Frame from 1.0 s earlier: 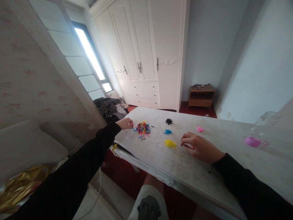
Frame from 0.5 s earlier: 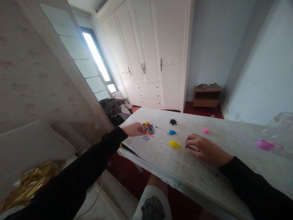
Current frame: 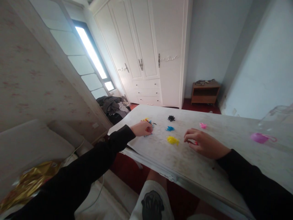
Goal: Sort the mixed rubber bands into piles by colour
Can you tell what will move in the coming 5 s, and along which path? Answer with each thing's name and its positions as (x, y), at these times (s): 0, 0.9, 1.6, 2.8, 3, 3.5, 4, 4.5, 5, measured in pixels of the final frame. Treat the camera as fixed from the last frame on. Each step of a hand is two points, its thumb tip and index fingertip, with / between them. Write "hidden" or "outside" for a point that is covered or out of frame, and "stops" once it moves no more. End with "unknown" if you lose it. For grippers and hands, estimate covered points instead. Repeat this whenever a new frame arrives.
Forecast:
red rubber band: (149, 130) hidden hidden (193, 123) (190, 125) (190, 127) (199, 140) hidden hidden
left hand: (151, 133)/(151, 134) (147, 135)/(147, 136) (156, 123)/(157, 124) (179, 125)/(178, 122) (176, 125)/(176, 125) (176, 126)/(177, 126) (179, 122)/(177, 124) (179, 123)/(177, 125) (179, 118)/(178, 121)
right hand: (189, 143)/(185, 145) (189, 143)/(186, 146) (191, 141)/(187, 144) (196, 123)/(196, 125) (194, 125)/(194, 127) (193, 127)/(193, 128) (200, 138)/(202, 140) (198, 131)/(199, 134) (198, 134)/(196, 136)

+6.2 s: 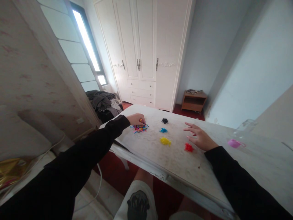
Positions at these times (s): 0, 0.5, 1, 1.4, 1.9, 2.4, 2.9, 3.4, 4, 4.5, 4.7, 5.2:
black rubber band: hidden hidden hidden (167, 123) (182, 125) (180, 125) (181, 126) (180, 127) (178, 128) (165, 117) hidden hidden
blue rubber band: hidden hidden hidden hidden (181, 125) (178, 125) (170, 127) hidden hidden hidden hidden hidden
left hand: (143, 125)/(144, 125) (142, 121)/(142, 122) (141, 121)/(143, 121) (167, 125)/(167, 123) (181, 126)/(180, 124) (179, 126)/(178, 124) (168, 127)/(170, 125) (167, 128)/(170, 127) (177, 129)/(177, 130) (164, 116)/(164, 117) stops
right hand: (188, 136)/(182, 131) (187, 136)/(183, 132) (187, 137)/(183, 133) (185, 137)/(181, 132) (184, 134)/(180, 127) (183, 134)/(179, 126) (185, 132)/(181, 129) (184, 133)/(181, 130) (181, 137)/(176, 130) (184, 135)/(179, 131) stops

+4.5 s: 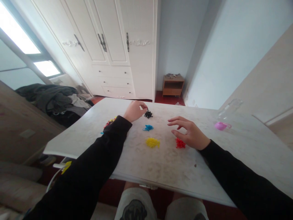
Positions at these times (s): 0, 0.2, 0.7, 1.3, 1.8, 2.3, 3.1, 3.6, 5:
blue rubber band: hidden hidden hidden hidden hidden hidden hidden (166, 114) (165, 120)
left hand: (146, 109)/(146, 110) (145, 112)/(147, 112) (144, 110)/(145, 110) (137, 105)/(136, 108) (130, 122)/(129, 121) (126, 125)/(129, 124) (134, 119)/(134, 115) (170, 115)/(166, 112) (162, 114)/(160, 107)
right hand: (174, 131)/(167, 127) (174, 131)/(168, 128) (174, 131)/(168, 129) (174, 129)/(170, 127) (176, 126)/(173, 120) (175, 127)/(172, 120) (174, 129)/(170, 118) (171, 133)/(165, 119) (174, 130)/(167, 119)

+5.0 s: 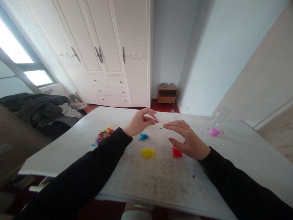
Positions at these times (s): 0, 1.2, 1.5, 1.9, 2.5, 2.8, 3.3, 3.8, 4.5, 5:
blue rubber band: (161, 128) (161, 126) (160, 127) (156, 128) (144, 134) hidden hidden hidden hidden hidden
pink rubber band: hidden hidden hidden hidden hidden hidden hidden hidden (142, 128) (156, 132)
left hand: (158, 122)/(155, 115) (161, 133)/(160, 127) (160, 131)/(160, 128) (153, 129)/(155, 129) (143, 134)/(145, 135) (143, 137)/(144, 136) (128, 127)/(127, 127) (121, 134)/(122, 131) (144, 128)/(139, 124) (158, 133)/(156, 126)
right hand: (170, 138)/(163, 127) (169, 139)/(160, 127) (168, 140)/(159, 126) (170, 140)/(159, 128) (170, 140)/(160, 131) (170, 141)/(161, 133) (170, 142)/(162, 134) (169, 142)/(164, 138) stops

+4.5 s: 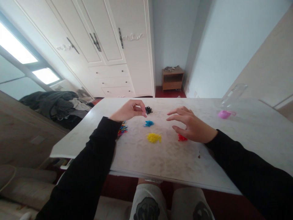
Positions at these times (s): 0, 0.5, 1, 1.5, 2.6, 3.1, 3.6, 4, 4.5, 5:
pink rubber band: (146, 115) (160, 118) (161, 121) (162, 122) (181, 112) (181, 113) hidden hidden hidden hidden
red rubber band: hidden (159, 118) (160, 122) (160, 122) (159, 122) (158, 120) (160, 124) (162, 126) (174, 126) (181, 131)
left hand: (148, 115)/(143, 112) (161, 119)/(160, 112) (162, 123)/(161, 115) (164, 125)/(163, 117) (162, 122)/(160, 116) (161, 121)/(159, 115) (162, 124)/(161, 115) (164, 128)/(164, 117) (164, 127)/(163, 117) (160, 119)/(158, 116)
right hand: (174, 127)/(168, 123) (173, 127)/(167, 123) (172, 131)/(161, 124) (169, 136)/(156, 125) (180, 116)/(173, 110) (182, 115)/(178, 114) (177, 119)/(173, 118) (171, 134)/(161, 127) (180, 123)/(175, 126) (184, 129)/(183, 134)

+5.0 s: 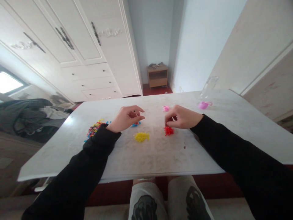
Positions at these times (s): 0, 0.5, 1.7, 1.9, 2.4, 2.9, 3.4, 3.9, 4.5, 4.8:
yellow rubber band: hidden hidden hidden hidden hidden hidden (101, 118) (99, 114) (154, 108) (157, 114)
left hand: (145, 118)/(143, 114) (142, 114)/(141, 114) (103, 114)/(101, 113) (99, 123)/(98, 121) (93, 121)/(93, 119) (94, 118)/(95, 116) (100, 120)/(102, 119) (100, 114)/(99, 111) (156, 110)/(152, 101) (157, 116)/(156, 109)
right hand: (168, 124)/(168, 129) (168, 123)/(170, 127) (166, 120)/(164, 121) (166, 120)/(164, 122) (166, 121)/(165, 122) (166, 120)/(164, 122) (166, 121)/(165, 122) (166, 121)/(164, 122) (163, 111)/(159, 109) (159, 115)/(157, 114)

